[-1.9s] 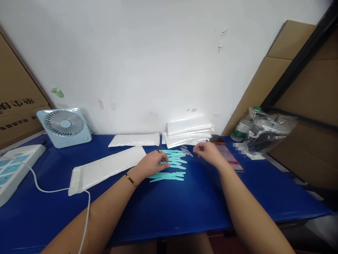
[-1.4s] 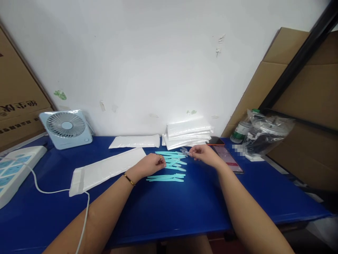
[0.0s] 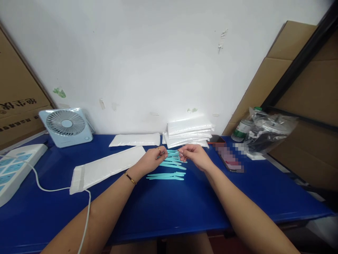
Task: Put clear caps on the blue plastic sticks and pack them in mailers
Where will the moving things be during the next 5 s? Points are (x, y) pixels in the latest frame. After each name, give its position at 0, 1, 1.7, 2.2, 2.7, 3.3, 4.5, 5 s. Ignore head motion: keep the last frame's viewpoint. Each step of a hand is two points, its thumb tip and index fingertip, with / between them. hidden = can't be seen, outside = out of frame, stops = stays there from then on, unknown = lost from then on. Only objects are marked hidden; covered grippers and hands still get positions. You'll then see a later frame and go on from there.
blue plastic stick: (166, 179) (166, 179) (166, 179) (166, 179) (166, 179) (166, 179) (167, 177) (171, 169)
left hand: (167, 155)/(166, 158) (166, 161)/(164, 163) (166, 159)/(164, 161) (168, 177)/(166, 172) (166, 172)/(165, 173) (163, 160)/(162, 163) (169, 179)/(166, 176) (168, 170)/(166, 171)
right hand: (181, 150)/(180, 153) (189, 153)/(189, 153) (181, 157)/(178, 158) (194, 153)/(184, 148) (192, 164)/(187, 166) (185, 158)/(186, 159) (193, 173)/(192, 170) (187, 171)/(187, 171)

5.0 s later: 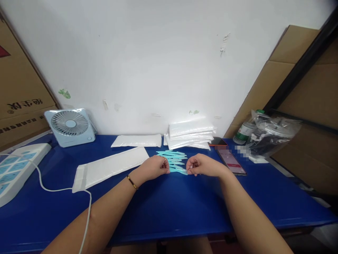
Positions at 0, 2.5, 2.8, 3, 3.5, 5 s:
white bubble mailer: (111, 167) (111, 167) (109, 168) (127, 159) (148, 142) (146, 153)
bunch of blue plastic sticks: (173, 159) (186, 150) (184, 150) (184, 151) (186, 152) hidden
left hand: (170, 172)/(167, 172) (169, 162)/(163, 139) (136, 162)/(133, 153) (142, 145)/(137, 143) (130, 130)/(120, 129) (156, 145)/(161, 135)
right hand: (188, 173)/(188, 173) (182, 142)/(182, 143) (173, 148)/(175, 148) (174, 148)/(177, 149) (176, 151)/(183, 154) (152, 132)/(150, 120)

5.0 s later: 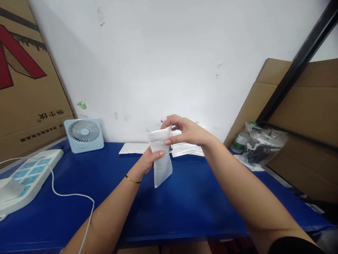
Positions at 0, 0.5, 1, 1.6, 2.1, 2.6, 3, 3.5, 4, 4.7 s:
white bubble mailer: (161, 157) (168, 157) (191, 126) (192, 133) stops
white bubble mailer: (138, 148) (138, 148) (138, 148) (142, 147) (153, 155) (159, 150) (140, 141) (118, 132) (124, 158) (120, 169)
bunch of blue plastic sticks: hidden hidden hidden hidden hidden (182, 171) (173, 171) (167, 171) (166, 172) (178, 176)
left hand: (166, 151)/(169, 143) (172, 153)/(174, 150) (159, 148)/(154, 144) (148, 150)/(146, 151) (142, 144)/(143, 144) (156, 139)/(148, 130) (144, 130)/(136, 118) (132, 125)/(125, 109) (150, 153)/(144, 138) (177, 169)/(176, 163)
right hand: (166, 141)/(163, 130) (171, 147)/(169, 138) (207, 117)/(207, 124) (161, 155)/(159, 142) (173, 167)/(169, 161) unknown

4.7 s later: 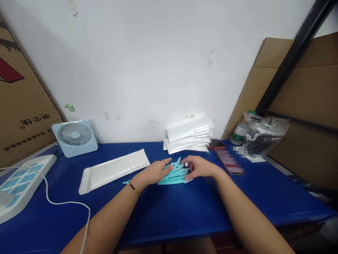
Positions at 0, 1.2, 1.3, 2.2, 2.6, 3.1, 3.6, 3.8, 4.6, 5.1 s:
bunch of blue plastic sticks: (173, 174) (166, 178) stops
left hand: (171, 166)/(171, 160) (162, 163)/(163, 163) (162, 163)/(162, 162) (166, 165)/(166, 160) (167, 165)/(166, 162) (167, 165)/(165, 167) (167, 172)/(165, 171) (166, 169)/(164, 171) (172, 168)/(170, 172) (168, 175)/(165, 172)
right hand: (186, 177)/(181, 164) (183, 159)/(184, 161) (186, 159)/(187, 159) (187, 160)/(187, 155) (182, 163)/(182, 162) (183, 162)/(186, 162) (181, 174)/(182, 172) (181, 170)/(183, 171) (186, 171)/(188, 168) (186, 164)/(187, 165)

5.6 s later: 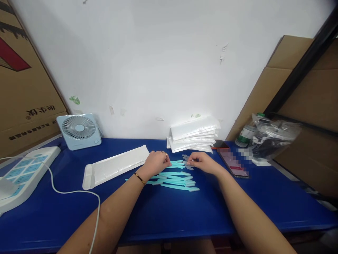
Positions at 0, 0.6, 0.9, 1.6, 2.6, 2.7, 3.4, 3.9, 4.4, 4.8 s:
blue plastic stick: (145, 182) (145, 182) (145, 182) (145, 182) (146, 181) (144, 182) (169, 160) hidden hidden hidden
left hand: (172, 165)/(168, 166) (172, 171)/(170, 171) (167, 162)/(165, 163) (163, 162)/(164, 164) (147, 186)/(150, 181) (151, 184)/(153, 180) (173, 161)/(172, 159) (176, 164)/(172, 168) (178, 172)/(175, 171) (172, 164)/(170, 164)
right hand: (187, 163)/(189, 165) (184, 173)/(187, 172) (190, 160)/(192, 160) (182, 160)/(180, 158) (190, 156)/(189, 157) (187, 158)/(186, 158) (189, 165)/(190, 163) (188, 165)/(190, 165) (191, 178)/(190, 177) (191, 164)/(191, 165)

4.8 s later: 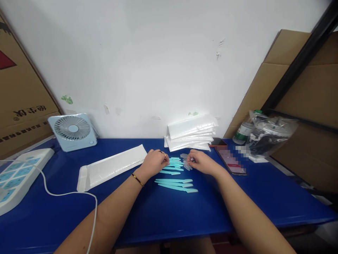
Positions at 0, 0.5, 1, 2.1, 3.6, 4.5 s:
blue plastic stick: (178, 188) (178, 188) (178, 188) (174, 167) hidden hidden
left hand: (169, 164)/(168, 164) (176, 177)/(174, 175) (173, 171)/(171, 169) (168, 167)/(165, 169) (167, 158)/(169, 162) (166, 174)/(167, 171)
right hand: (188, 163)/(189, 164) (189, 177)/(188, 176) (190, 185)/(190, 181) (190, 168)/(191, 168) (188, 151)/(186, 153) (191, 173)/(184, 171)

